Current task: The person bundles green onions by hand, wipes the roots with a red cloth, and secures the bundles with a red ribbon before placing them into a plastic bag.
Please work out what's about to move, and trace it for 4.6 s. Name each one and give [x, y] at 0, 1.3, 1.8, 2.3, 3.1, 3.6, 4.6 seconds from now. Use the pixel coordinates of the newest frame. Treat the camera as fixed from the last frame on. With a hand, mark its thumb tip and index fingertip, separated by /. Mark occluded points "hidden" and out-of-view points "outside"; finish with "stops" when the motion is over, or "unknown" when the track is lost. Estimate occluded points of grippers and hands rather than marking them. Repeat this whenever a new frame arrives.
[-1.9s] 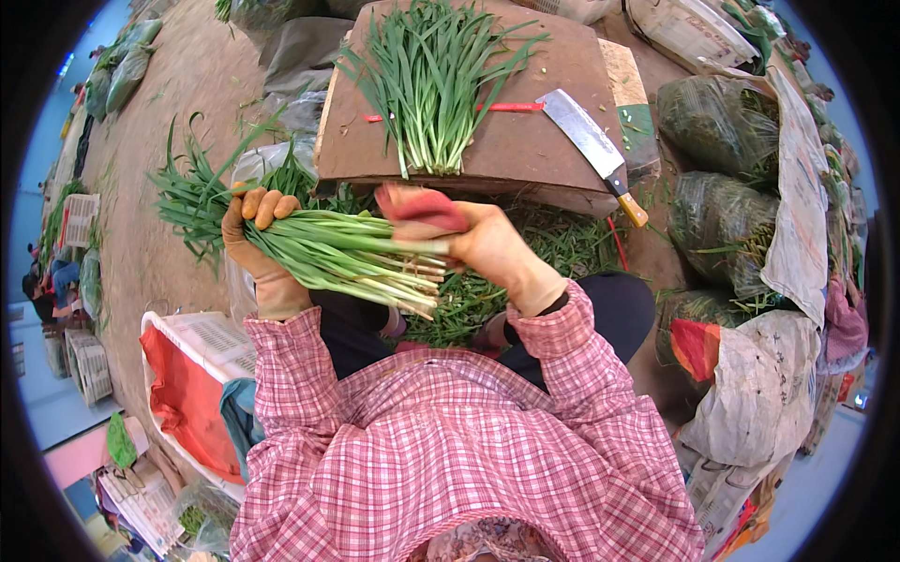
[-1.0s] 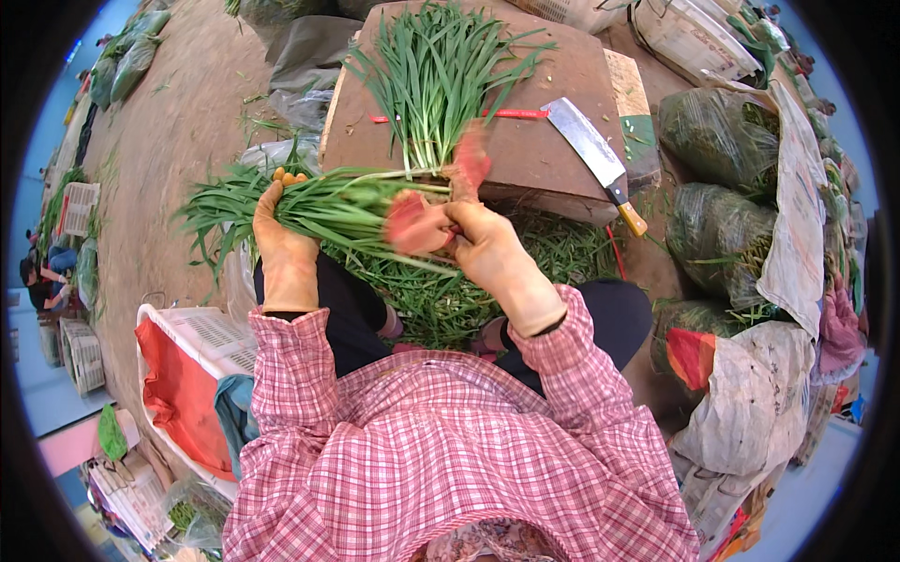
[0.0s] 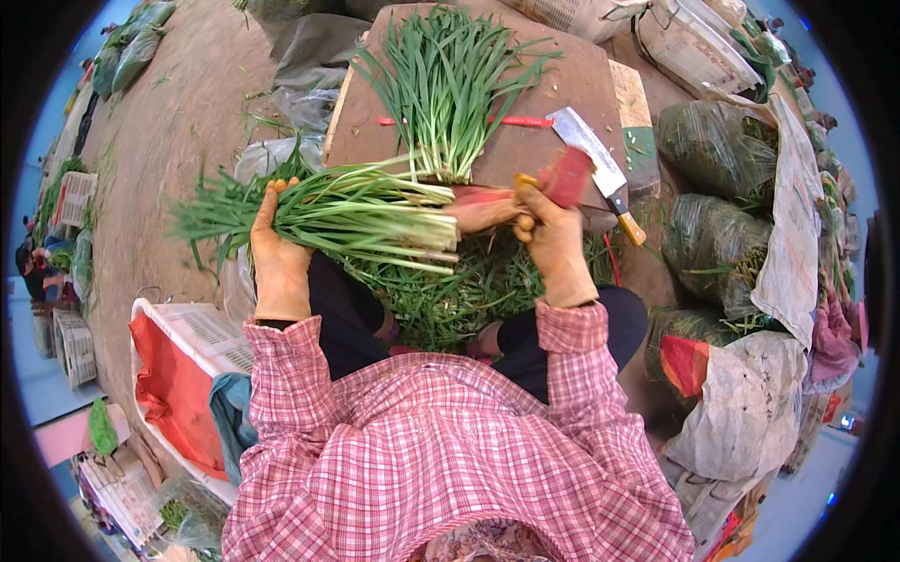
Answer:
bunch of green onions: [323, 211] [316, 208] [271, 217] [285, 247] [287, 224] [320, 210] [317, 205]
red cloth: [527, 194] [466, 227] [444, 267] stops
left hand: [272, 191]/[273, 184] [284, 185]/[279, 173] [214, 209]/[209, 197] [232, 218]/[234, 199] [247, 199]/[250, 179] [277, 187]/[280, 178] [260, 187]/[263, 178]
right hand: [528, 185]/[518, 179] [479, 201]/[482, 193] [501, 210]/[494, 185] [408, 247]/[403, 236] [478, 222]/[473, 214] [473, 231]/[471, 216] [487, 212]/[471, 209]

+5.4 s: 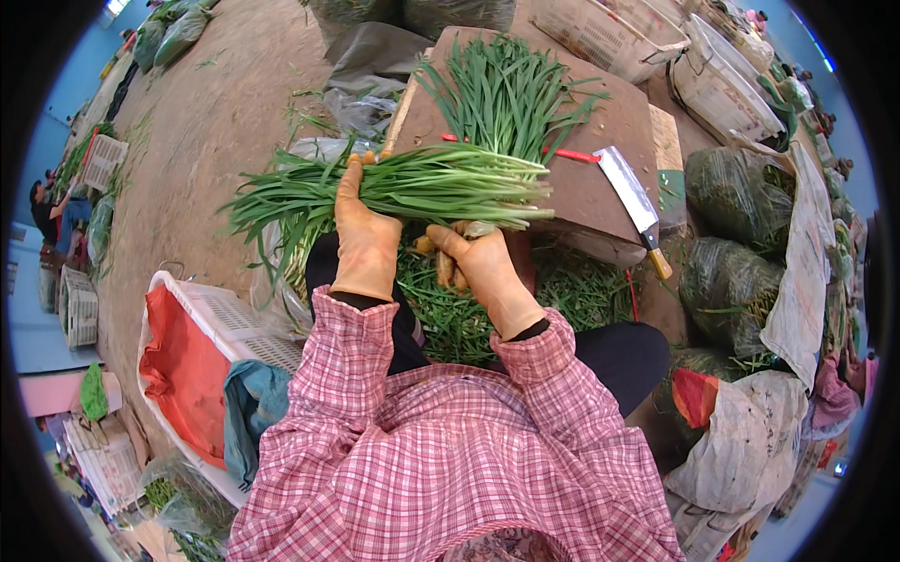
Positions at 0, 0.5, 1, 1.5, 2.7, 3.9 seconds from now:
bunch of green onions: [391, 188] [345, 168] [373, 177] [382, 181] [383, 186] [397, 184]
left hand: [352, 163]/[356, 158] [299, 163]/[300, 152] [326, 167]/[330, 158] [339, 163]/[348, 156] [338, 161]/[343, 152] [350, 166]/[357, 154]
right hand: [431, 225]/[425, 245] [532, 302]/[527, 280] [551, 237]/[536, 239] [499, 198]/[497, 197] [468, 216]/[469, 213] [481, 232]/[490, 203]

